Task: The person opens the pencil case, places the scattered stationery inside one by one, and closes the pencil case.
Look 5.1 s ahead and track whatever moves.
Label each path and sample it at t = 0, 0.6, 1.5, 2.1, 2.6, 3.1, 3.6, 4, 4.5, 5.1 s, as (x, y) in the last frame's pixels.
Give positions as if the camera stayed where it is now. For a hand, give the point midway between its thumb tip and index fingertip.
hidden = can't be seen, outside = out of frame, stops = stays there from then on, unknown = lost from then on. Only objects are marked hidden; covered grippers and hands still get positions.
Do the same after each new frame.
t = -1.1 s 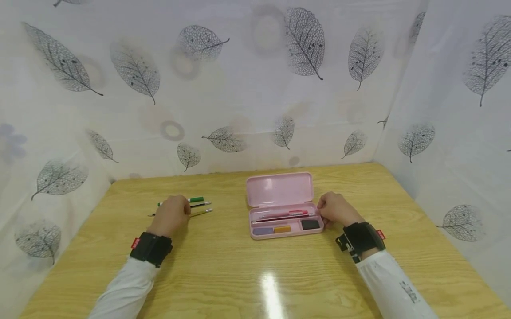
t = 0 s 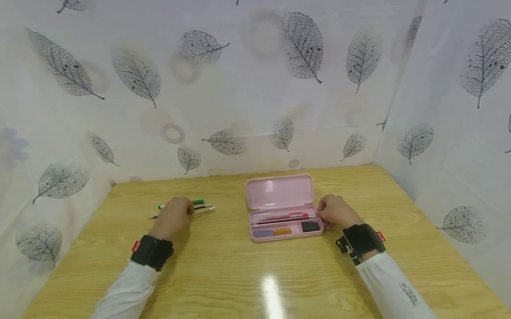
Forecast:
yellow pencil: (195, 214) (209, 204) (277, 195) (297, 200) (299, 204) (298, 209) (296, 210) (281, 212) stops
left hand: (192, 215) (207, 205) (275, 196) (286, 199) (291, 204) (292, 208) (290, 209) (283, 200) (253, 190) (216, 185)

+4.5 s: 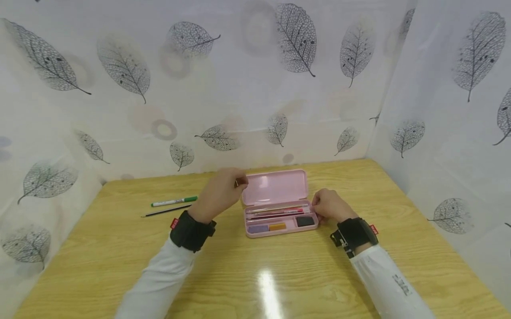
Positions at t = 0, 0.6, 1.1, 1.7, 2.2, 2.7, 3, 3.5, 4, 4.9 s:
dark blue pencil: (173, 209) (173, 209) (173, 209) (173, 209) (174, 200) (177, 202) (177, 202) (179, 201) (189, 190) (251, 174)
left hand: (247, 187) (209, 182) (184, 189) (179, 200) (179, 205) (180, 208) (179, 208) (180, 206) (192, 196) (253, 179)

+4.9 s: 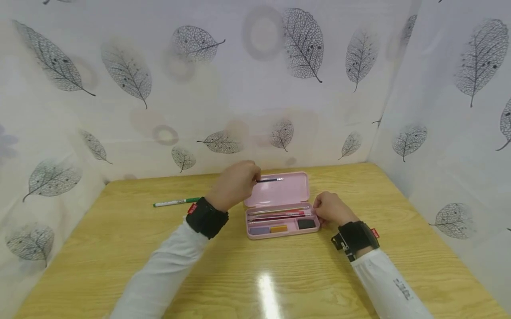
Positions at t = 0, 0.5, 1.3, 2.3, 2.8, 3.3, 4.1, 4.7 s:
dark blue pencil: (259, 181) (283, 191) (291, 203) (279, 210) stops
left hand: (257, 183) (281, 192) (287, 204) (280, 201) (250, 192) (198, 183) (180, 199) (179, 203)

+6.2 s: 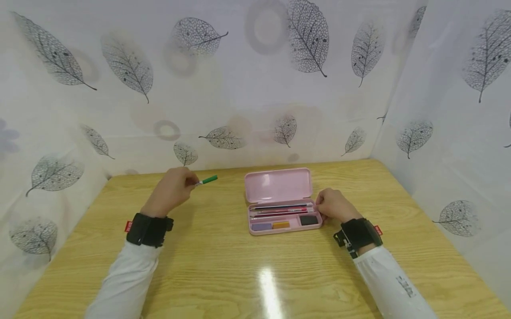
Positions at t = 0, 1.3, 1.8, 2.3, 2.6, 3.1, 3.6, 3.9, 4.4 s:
white marker with green cap: (197, 184) (281, 196) (290, 207) (286, 208) (285, 213) (281, 213) stops
left hand: (196, 186) (281, 196) (286, 208) (284, 210) (284, 211) (278, 198) (250, 171) (253, 171) (264, 190)

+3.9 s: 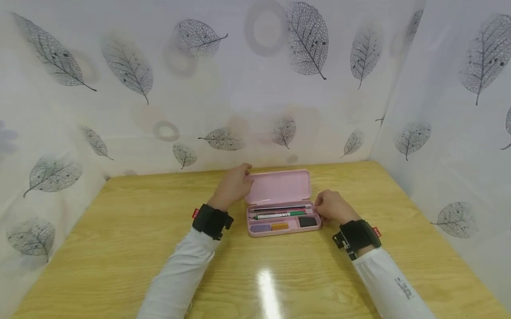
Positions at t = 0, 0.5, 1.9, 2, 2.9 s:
left hand: (252, 173) (263, 191) (274, 215) stops
right hand: (315, 210) (316, 210) (301, 209) stops

